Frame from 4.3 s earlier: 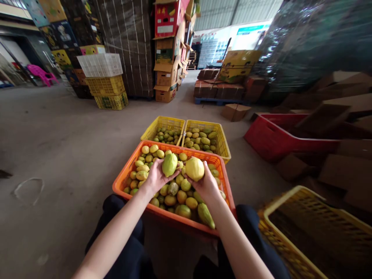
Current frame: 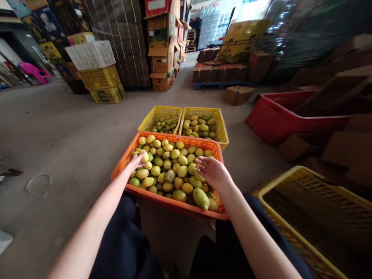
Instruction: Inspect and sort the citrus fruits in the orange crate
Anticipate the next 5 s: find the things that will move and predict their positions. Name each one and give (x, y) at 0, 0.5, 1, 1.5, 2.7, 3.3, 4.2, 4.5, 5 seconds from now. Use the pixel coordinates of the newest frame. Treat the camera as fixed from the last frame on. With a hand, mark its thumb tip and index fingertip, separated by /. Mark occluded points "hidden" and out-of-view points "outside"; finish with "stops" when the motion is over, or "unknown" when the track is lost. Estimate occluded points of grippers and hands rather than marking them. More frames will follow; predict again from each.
yellow citrus fruit: (143, 157) (136, 159) (128, 160) (125, 158) (162, 162) (172, 158) (166, 163) (170, 169) (167, 176)
large green citrus fruit: hidden hidden hidden hidden (178, 169) (188, 166) (183, 169) (186, 173) (184, 178)
left hand: (147, 151)/(147, 154) (132, 150)/(137, 146) (123, 155)/(127, 149) (117, 152)/(122, 147) (157, 152)/(164, 152) (168, 152)/(172, 151) (161, 152)/(167, 147) (166, 154)/(172, 156) (166, 155)/(167, 168)
right hand: (202, 161)/(201, 156) (192, 162)/(193, 158) (173, 174)/(174, 171) unknown

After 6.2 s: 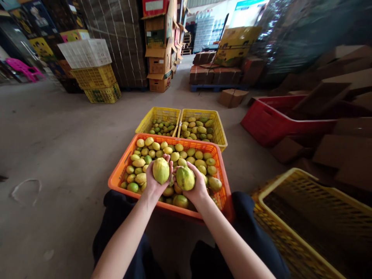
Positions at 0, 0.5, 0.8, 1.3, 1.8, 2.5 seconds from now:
large green citrus fruit: (185, 177) (183, 177) (189, 174) (186, 176) (186, 176) (194, 168)
right hand: (185, 163)/(181, 165) (182, 163)/(182, 164) (191, 162)/(190, 165) (189, 166)/(186, 168) (190, 165)/(186, 167) (197, 156)/(187, 156)

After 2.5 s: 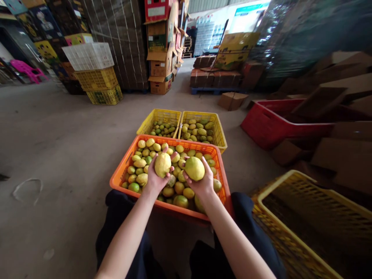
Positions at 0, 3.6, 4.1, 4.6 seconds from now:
yellow citrus fruit: (163, 164) (157, 169) (161, 169) (176, 174)
large green citrus fruit: (195, 168) hidden (181, 172) (192, 173)
left hand: (161, 155)/(166, 147) (153, 159)/(158, 154) (153, 159)/(157, 155) (173, 170)/(172, 166)

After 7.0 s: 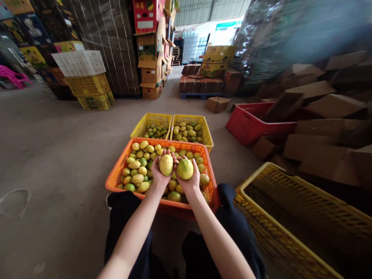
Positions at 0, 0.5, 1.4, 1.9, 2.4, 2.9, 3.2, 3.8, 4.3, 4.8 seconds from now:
large green citrus fruit: (185, 168) (184, 169) (214, 174) (186, 191) (194, 135) hidden hidden hidden hidden hidden
long yellow citrus fruit: hidden hidden hidden hidden hidden hidden hidden (179, 155) (202, 150) (228, 153)
right hand: (191, 157)/(185, 157) (188, 158)/(184, 158) (218, 164)/(213, 161) (188, 180)/(185, 181) (201, 128)/(196, 135) (199, 169)/(197, 170) unknown

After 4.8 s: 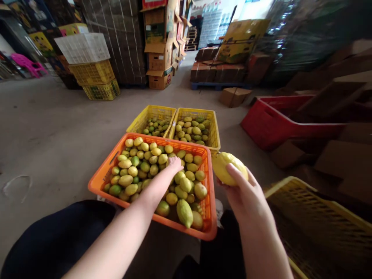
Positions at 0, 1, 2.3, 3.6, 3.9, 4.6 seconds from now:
long yellow citrus fruit: (229, 168) (207, 173) (155, 177) (163, 177) (163, 171) (121, 202)
bumpy yellow citrus fruit: hidden (179, 148) (134, 177) (135, 174) (136, 178) (142, 173)
left hand: (182, 167)/(178, 161) (170, 140)/(176, 150) (144, 186)/(141, 170) (130, 158)/(143, 154) (130, 160)/(144, 159) (134, 162)/(145, 163)
right hand: (225, 162)/(225, 159) (205, 164)/(204, 165) (143, 183)/(151, 165) (164, 161)/(159, 163) (158, 160)/(162, 159) (120, 208)/(110, 195)

